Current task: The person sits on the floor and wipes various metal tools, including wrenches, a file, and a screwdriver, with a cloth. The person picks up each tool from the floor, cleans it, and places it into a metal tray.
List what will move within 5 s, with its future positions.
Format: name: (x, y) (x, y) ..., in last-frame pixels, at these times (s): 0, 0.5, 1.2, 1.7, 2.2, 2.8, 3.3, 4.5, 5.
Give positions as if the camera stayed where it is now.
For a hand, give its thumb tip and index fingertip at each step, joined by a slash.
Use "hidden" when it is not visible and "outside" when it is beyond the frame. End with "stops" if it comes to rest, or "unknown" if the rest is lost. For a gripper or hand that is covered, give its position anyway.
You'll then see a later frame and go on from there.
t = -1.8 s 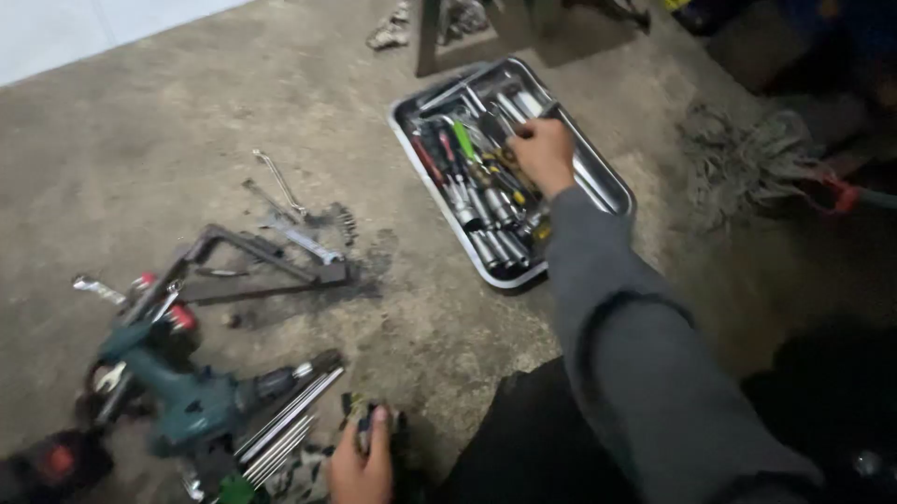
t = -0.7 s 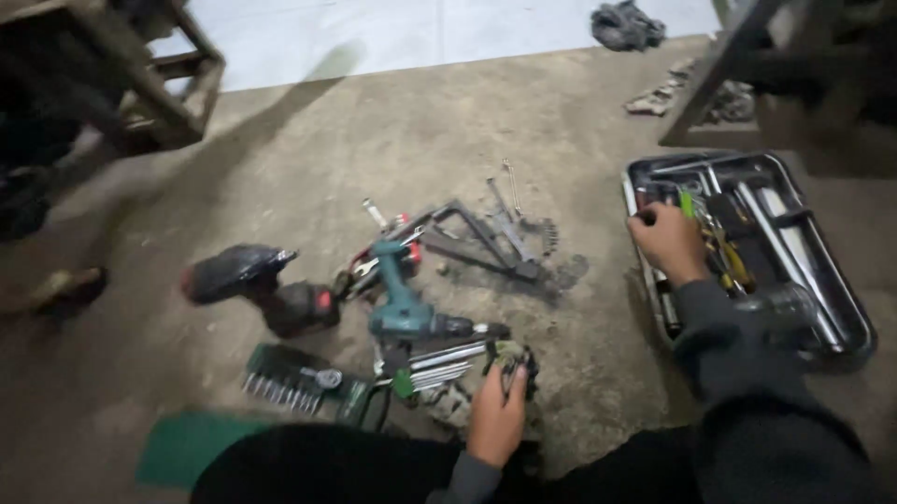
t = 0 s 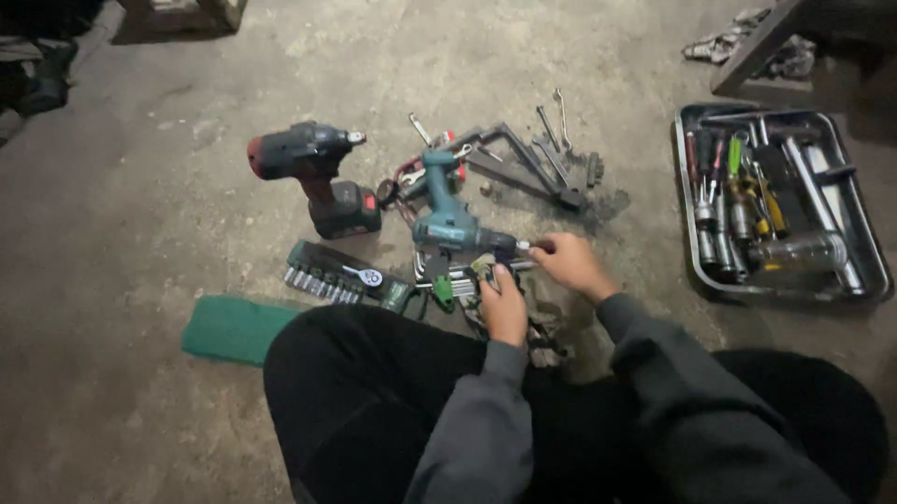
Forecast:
camouflage-patterned cloth: (521, 311) (531, 320) (535, 292) (547, 292) (544, 294) (540, 286) (564, 274) (549, 289) (582, 300)
black bent socket wrench: (527, 157) (533, 174) (537, 176) (554, 211) (562, 281) (556, 302) (561, 274) (550, 318) (553, 262)
left hand: (501, 267)/(495, 275) (524, 283)/(515, 286) (523, 285)/(508, 258) (532, 284)/(515, 257) (530, 272)/(521, 259) (508, 274)/(526, 299) (531, 259)/(559, 260) (505, 260)/(527, 260) (577, 290)/(579, 286)
right hand: (531, 251)/(536, 246) (553, 200)/(567, 196) (546, 194)/(556, 203) (583, 246)/(580, 263) (594, 327)/(597, 329) (580, 349)/(586, 337) (583, 329)/(577, 323) (573, 349)/(563, 339) (589, 320)/(582, 325)

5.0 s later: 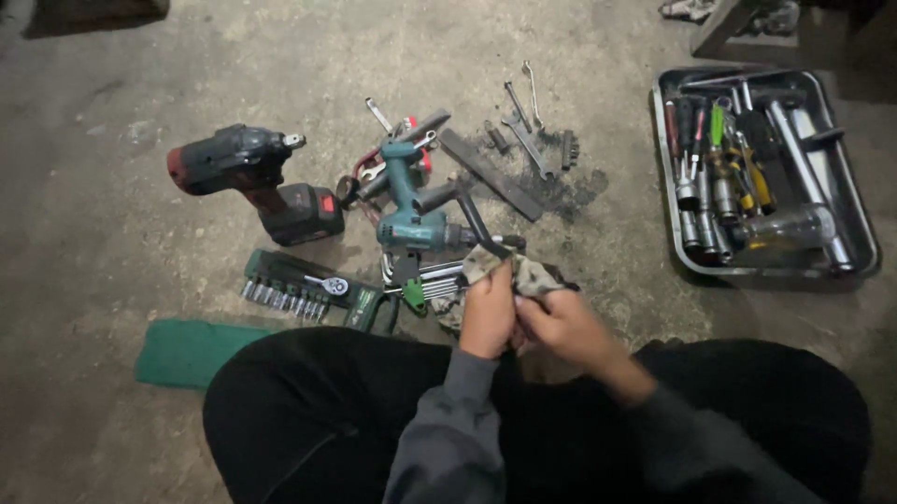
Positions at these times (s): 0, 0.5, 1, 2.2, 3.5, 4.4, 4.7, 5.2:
camouflage-patterned cloth: (516, 280) (504, 293) (528, 313) (493, 279) (496, 261) (460, 266) (462, 270) (472, 270)
black bent socket wrench: (484, 238) (534, 230) (612, 207) (504, 235) (496, 218) (689, 107) (749, 145) (735, 144)
left hand: (508, 270)/(514, 263) (544, 285)/(550, 294) (592, 304)/(590, 307) (493, 216)/(476, 232) (497, 226)/(482, 219) (419, 185)/(426, 214) (430, 189)/(431, 209) (460, 209)/(446, 225)
right hand: (519, 304)/(514, 308) (543, 230)/(530, 236) (625, 181)/(604, 191) (510, 248)/(504, 241) (512, 233)/(509, 235) (716, 127)/(711, 135) (749, 163)/(769, 160) (729, 168)/(746, 166)

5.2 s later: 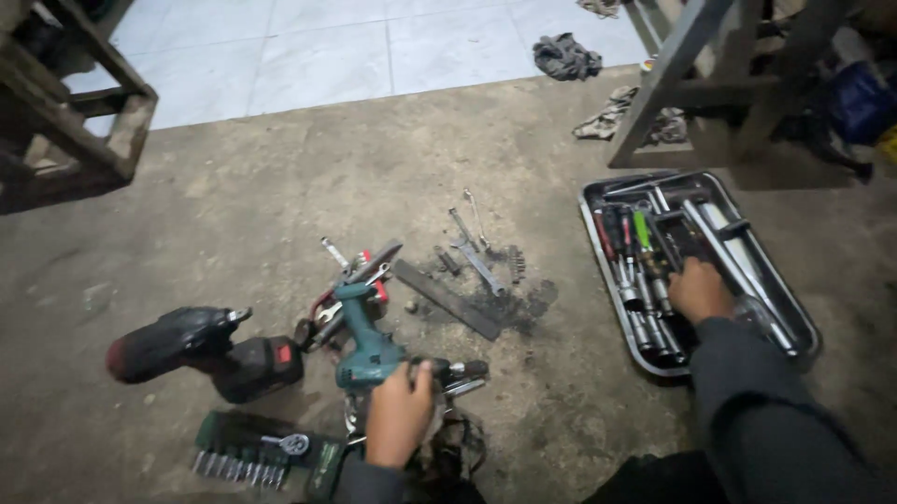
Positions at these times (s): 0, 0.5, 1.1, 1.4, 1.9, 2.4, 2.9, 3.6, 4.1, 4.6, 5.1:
camouflage-patterned cloth: (446, 427) (443, 425) (440, 421) (442, 422) (421, 375) (481, 404) (479, 414) (502, 426) (483, 414) (506, 423) (492, 434)
large open-end wrench: (479, 266) (479, 266) (466, 259) (462, 260) (486, 264) (518, 351) (492, 430) (507, 354) (544, 371) (491, 347) (463, 369)
left hand: (423, 362)/(412, 378) (433, 365)/(422, 378) (428, 357)/(419, 372) (427, 357)/(419, 371) (349, 361)/(373, 343) (470, 411)/(478, 384) (459, 389)/(464, 398) (485, 397)/(496, 408) (466, 415)/(473, 403) (517, 409)/(509, 376) (469, 393)/(478, 378)
right hand: (671, 272)/(686, 268) (553, 267)/(548, 259) (480, 279)/(494, 274) (474, 283)/(492, 276) (508, 285)/(495, 286) (541, 376)/(526, 368) (502, 422)/(490, 419) (521, 378)/(501, 381) (545, 362)/(537, 366) (552, 364)/(503, 367) (509, 406)/(500, 408)

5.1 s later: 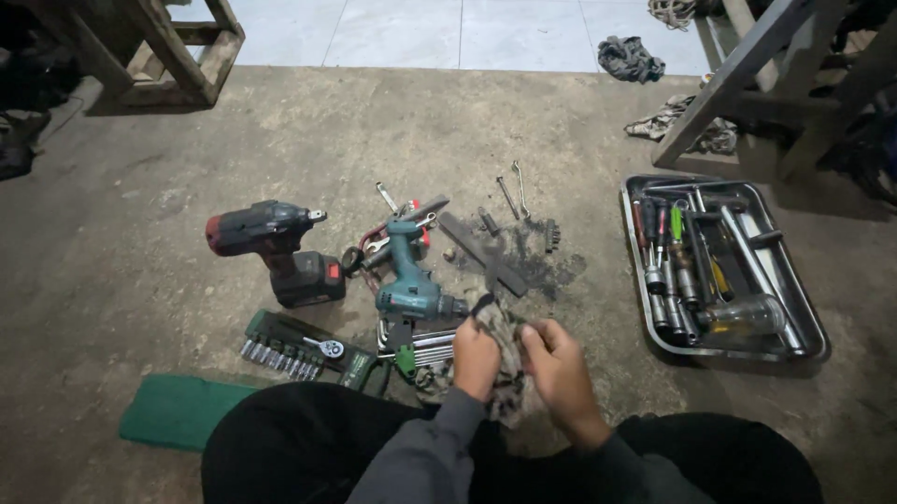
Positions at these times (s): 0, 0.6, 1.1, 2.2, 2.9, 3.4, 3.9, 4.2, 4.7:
camouflage-patterned cloth: (505, 361) (503, 348) (465, 340) (447, 311) (470, 352) (463, 344) (469, 340) (470, 333) (456, 318)
large open-end wrench: (495, 291) (474, 278) (489, 333) (480, 356) (576, 251) (723, 262) (713, 261) stops
slim silver ring wrench: (521, 188) (521, 188) (521, 188) (521, 188) (521, 188) (521, 188) (521, 188) (521, 188) (504, 206)
left hand: (491, 325)/(500, 314) (501, 326)/(509, 318) (450, 299)/(458, 289) (450, 322)/(451, 302) (450, 301)/(452, 310) (444, 303)/(447, 306) (454, 306)/(457, 311) (456, 305)/(458, 308) (440, 309)/(446, 315)
right hand: (527, 330)/(518, 334) (516, 329)/(510, 338) (508, 353)/(517, 378) (495, 376)/(495, 382) (594, 281)/(591, 293) (725, 282)/(737, 283) (654, 239)/(668, 236) (533, 208)/(540, 204) (513, 220)/(511, 225)

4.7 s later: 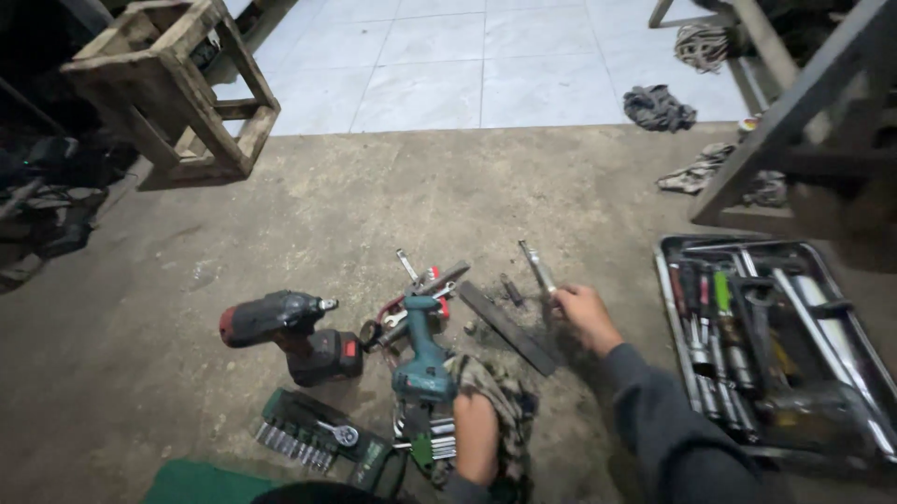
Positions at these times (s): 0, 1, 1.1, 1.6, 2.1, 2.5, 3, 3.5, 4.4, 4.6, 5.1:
camouflage-patterned cloth: (498, 406) (550, 471) (568, 479) outside (573, 472) (570, 488) (564, 473) (514, 478) (509, 471) (519, 451) (544, 486)
slim silver ring wrench: (544, 276) (537, 357) (537, 357) (599, 397) (587, 401) (527, 404) (521, 388) (531, 486) (554, 468) (578, 464) (546, 455)
left hand: (479, 397)/(485, 402) (536, 424)/(535, 430) (553, 439)/(556, 439) (595, 486)/(579, 489) (562, 452)/(567, 449) (567, 454)/(578, 444) (551, 453)/(563, 449) (482, 424)/(489, 409) (475, 448)/(481, 428) (506, 452)/(514, 436) (528, 446)/(533, 415)
right hand: (555, 290)/(552, 295) (593, 448)/(592, 458) (604, 452)/(605, 440) (609, 435)/(584, 427) (615, 429)/(594, 433) (594, 464)/(582, 443) (578, 462)/(582, 455) outside/(577, 499) (611, 474)/(606, 494) (612, 453)/(611, 498) (605, 463)/outside

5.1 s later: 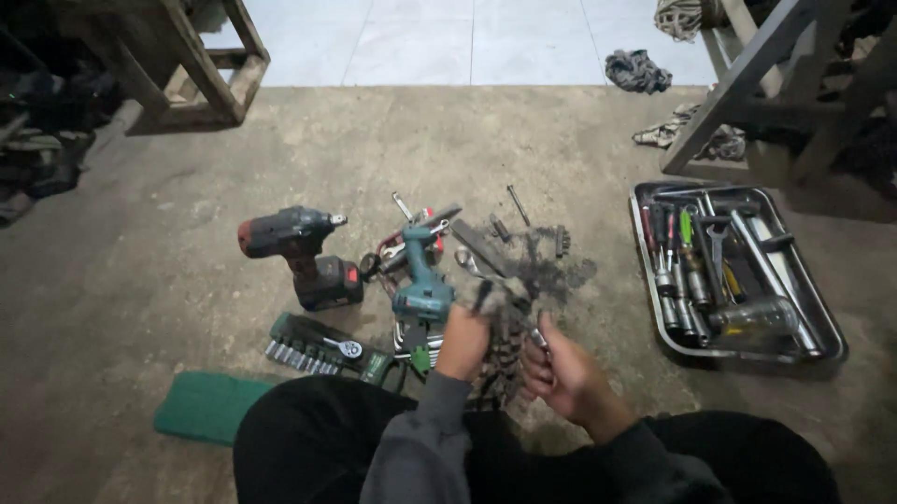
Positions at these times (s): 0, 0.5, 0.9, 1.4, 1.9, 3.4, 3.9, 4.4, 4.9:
camouflage-patterned cloth: (502, 333) (477, 338) (493, 356) (517, 337) (514, 335) (506, 321) (510, 319) (529, 317) (525, 330)
slim silver ring wrench: (505, 298) (492, 315) (508, 320) (585, 243) (743, 259) (725, 256) stops
black screwdriver bit holder: (562, 242) (562, 242) (562, 242) (562, 242) (562, 242) (562, 231) (559, 223) (547, 267) (528, 280)
left hand: (492, 305)/(498, 282) (452, 295)/(458, 290) (475, 308)/(474, 311) (518, 308)/(506, 314) (514, 316)/(500, 326) (521, 309)/(511, 318) (511, 307)/(506, 308) (527, 316)/(533, 300) (525, 317)/(525, 310)
right hand: (549, 312)/(547, 354) (529, 334)/(516, 352) (530, 339)/(517, 333) (611, 257)/(612, 265) (751, 262)/(756, 263) (555, 238)/(575, 234) (553, 233)/(564, 232) (554, 289)/(550, 277) (552, 304)/(542, 295)

